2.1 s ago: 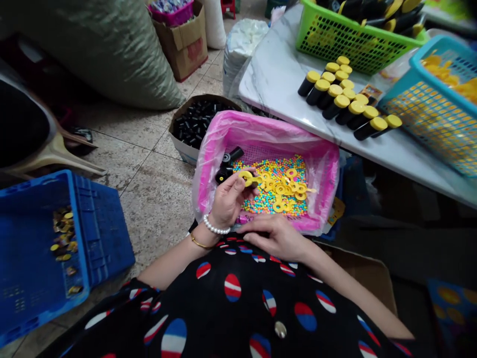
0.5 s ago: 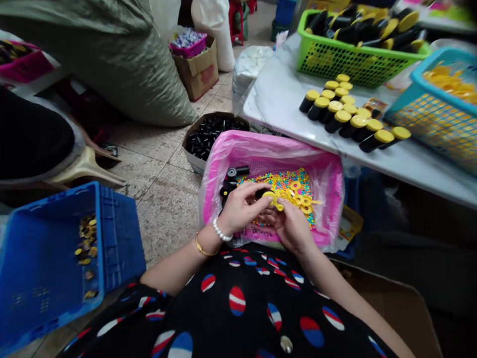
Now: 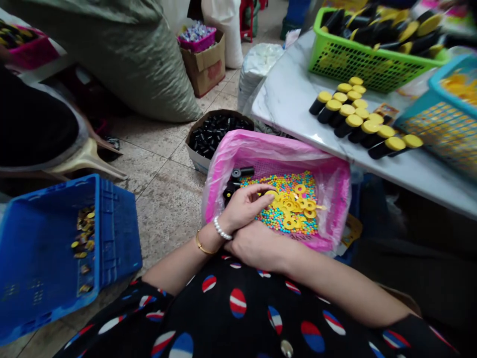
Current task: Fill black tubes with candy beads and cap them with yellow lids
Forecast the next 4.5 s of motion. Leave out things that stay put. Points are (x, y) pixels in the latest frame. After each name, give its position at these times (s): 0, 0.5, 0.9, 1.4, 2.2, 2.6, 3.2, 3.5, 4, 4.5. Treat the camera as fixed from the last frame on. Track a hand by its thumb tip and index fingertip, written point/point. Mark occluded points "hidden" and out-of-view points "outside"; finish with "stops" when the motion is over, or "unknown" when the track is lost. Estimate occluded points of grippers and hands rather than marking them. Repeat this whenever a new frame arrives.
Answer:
black tube: (262, 198) (289, 212) (289, 220) (282, 232) (288, 214) (285, 215) (301, 217) (295, 216) (295, 222) (305, 221)
yellow lid: (271, 196) (304, 220) (303, 225) (293, 230) (299, 220) (299, 218) (314, 219) (310, 219) (304, 223) (310, 229)
left hand: (277, 197)/(279, 190) (294, 229)/(296, 209) (287, 230)/(297, 218) (287, 236)/(297, 224) (285, 220)/(291, 207) (288, 223)/(284, 213) (295, 235)/(300, 217) (292, 231)/(299, 216) (295, 239)/(302, 219) (298, 245)/(300, 215)
right hand: (235, 247)/(228, 254) (293, 223)/(295, 211) (299, 225)/(296, 218) (292, 228)/(291, 212) (292, 209)/(285, 205) (289, 214)/(282, 216) (301, 225)/(297, 219) (297, 226)/(296, 218) (292, 228)/(284, 220) (295, 235)/(294, 219)

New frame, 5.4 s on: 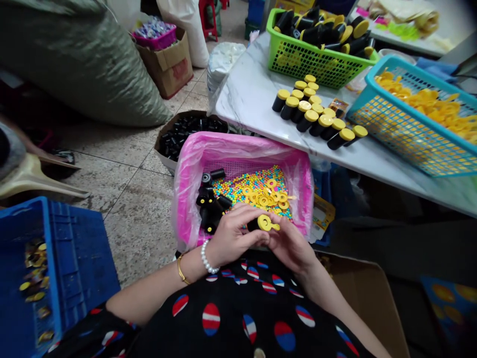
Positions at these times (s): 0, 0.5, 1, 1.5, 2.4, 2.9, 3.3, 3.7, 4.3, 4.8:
black tube: (255, 225) (254, 235) (249, 233) (358, 151) (359, 144) stops
yellow lid: (265, 223) (264, 232) (258, 231) (366, 145) (369, 138) stops
black tube: hidden hidden hidden hidden (239, 200) (250, 208) (242, 215) (242, 213) (245, 220) (244, 215)
yellow lid: hidden hidden hidden hidden hidden hidden hidden (253, 194) (256, 213) hidden
left hand: (270, 237)/(272, 216) (271, 247)/(275, 227) (262, 240)/(274, 224) (255, 221)/(261, 210) (222, 201)/(221, 190) (247, 219)/(246, 200) (250, 222)/(248, 198) (251, 220)/(252, 204) (252, 226)/(256, 211) (250, 221)/(251, 207)
right hand: (276, 219)/(259, 218) (258, 235)/(250, 231) (251, 231)/(242, 231) (369, 138)/(362, 148) (242, 202)/(236, 198) (252, 216)/(248, 205) (255, 212)/(251, 206) (248, 194)/(245, 192) (259, 220)/(255, 213) (247, 217)/(242, 216)

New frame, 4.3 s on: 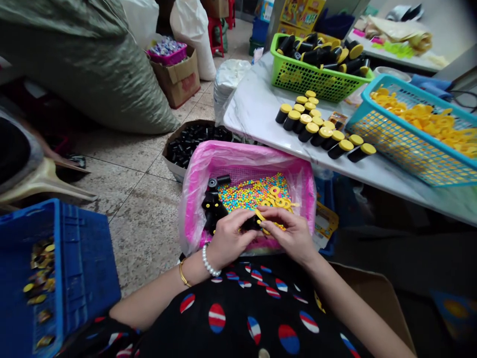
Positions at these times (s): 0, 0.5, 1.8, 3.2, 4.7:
black tube: (250, 224) (249, 219) (251, 228) (257, 231) (260, 231)
yellow lid: (261, 217) hidden (259, 226) (268, 232) (265, 227)
left hand: (256, 230)/(261, 215) (255, 225)/(256, 211) (262, 235)/(266, 220) (269, 244)/(269, 225) (268, 242)/(270, 220)
right hand: (263, 224)/(259, 217) (251, 222)/(246, 221) (259, 234)/(258, 223) (269, 230)/(265, 222) (268, 234)/(261, 229)

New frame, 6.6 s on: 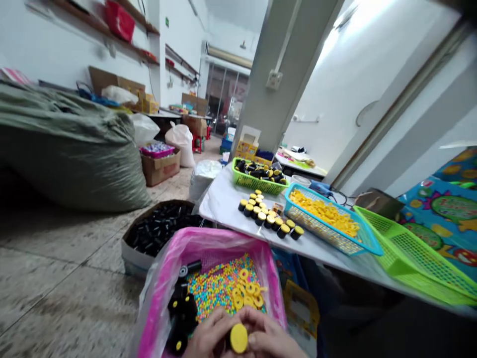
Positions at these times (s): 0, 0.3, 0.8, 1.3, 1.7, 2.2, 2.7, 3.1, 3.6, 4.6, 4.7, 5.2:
black tube: (232, 340) (220, 330) (229, 230) (244, 215) stops
yellow lid: (238, 338) (229, 324) (232, 225) (245, 210) stops
black tube: hidden hidden hidden hidden (196, 310) (220, 310) (233, 312) (219, 327) (221, 325) (223, 335) (223, 333) (223, 338)
yellow lid: hidden hidden hidden hidden hidden hidden hidden (247, 318) (242, 318) (234, 333) (234, 330) (234, 334)
right hand: (241, 357)/(235, 338) (231, 327)/(227, 314) (244, 327)/(241, 320) (252, 303)/(252, 299) (244, 306)/(241, 295) (230, 323)/(223, 311) (235, 326)/(229, 312) (239, 331)/(241, 318) (243, 317)/(235, 313) (234, 344)/(233, 326) (234, 341)/(230, 324) (231, 347)/(224, 326)

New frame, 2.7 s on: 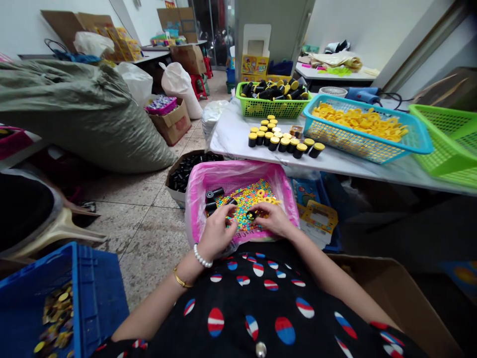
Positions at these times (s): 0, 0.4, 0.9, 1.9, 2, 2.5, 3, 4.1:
black tube: (253, 215) (242, 222) (243, 221) (245, 226) (245, 225) (245, 227) (248, 222) hidden
yellow lid: hidden (264, 217) (259, 217) (251, 224) (251, 222) (251, 224) (251, 227) hidden
left hand: (237, 222)/(239, 210) (245, 227)/(247, 217) (249, 226)/(249, 215) (249, 230)/(251, 218) (248, 229)/(250, 218) (245, 231)/(250, 219) (247, 235)/(245, 213) (253, 240)/(253, 222)
right hand: (253, 220)/(247, 213) (257, 223)/(258, 217) (258, 215)/(252, 214) (250, 226)/(248, 218) (249, 225)/(246, 217) (246, 228)/(242, 219) (247, 236)/(245, 216) (242, 230)/(246, 231)

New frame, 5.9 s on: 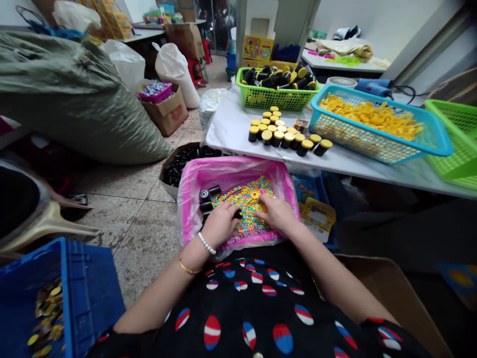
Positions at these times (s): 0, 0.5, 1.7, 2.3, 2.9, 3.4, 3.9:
black tube: (236, 214) (238, 215) (242, 223) stops
yellow lid: hidden (263, 202) (250, 223) stops
left hand: (235, 218)/(239, 211) (238, 220)/(243, 214) (245, 227)/(251, 217) stops
right hand: (255, 212)/(257, 203) (259, 207)/(261, 199) (249, 221)/(244, 219) (249, 219)/(246, 222) (250, 222)/(248, 220) (251, 219)/(250, 219) (247, 219)/(249, 218)

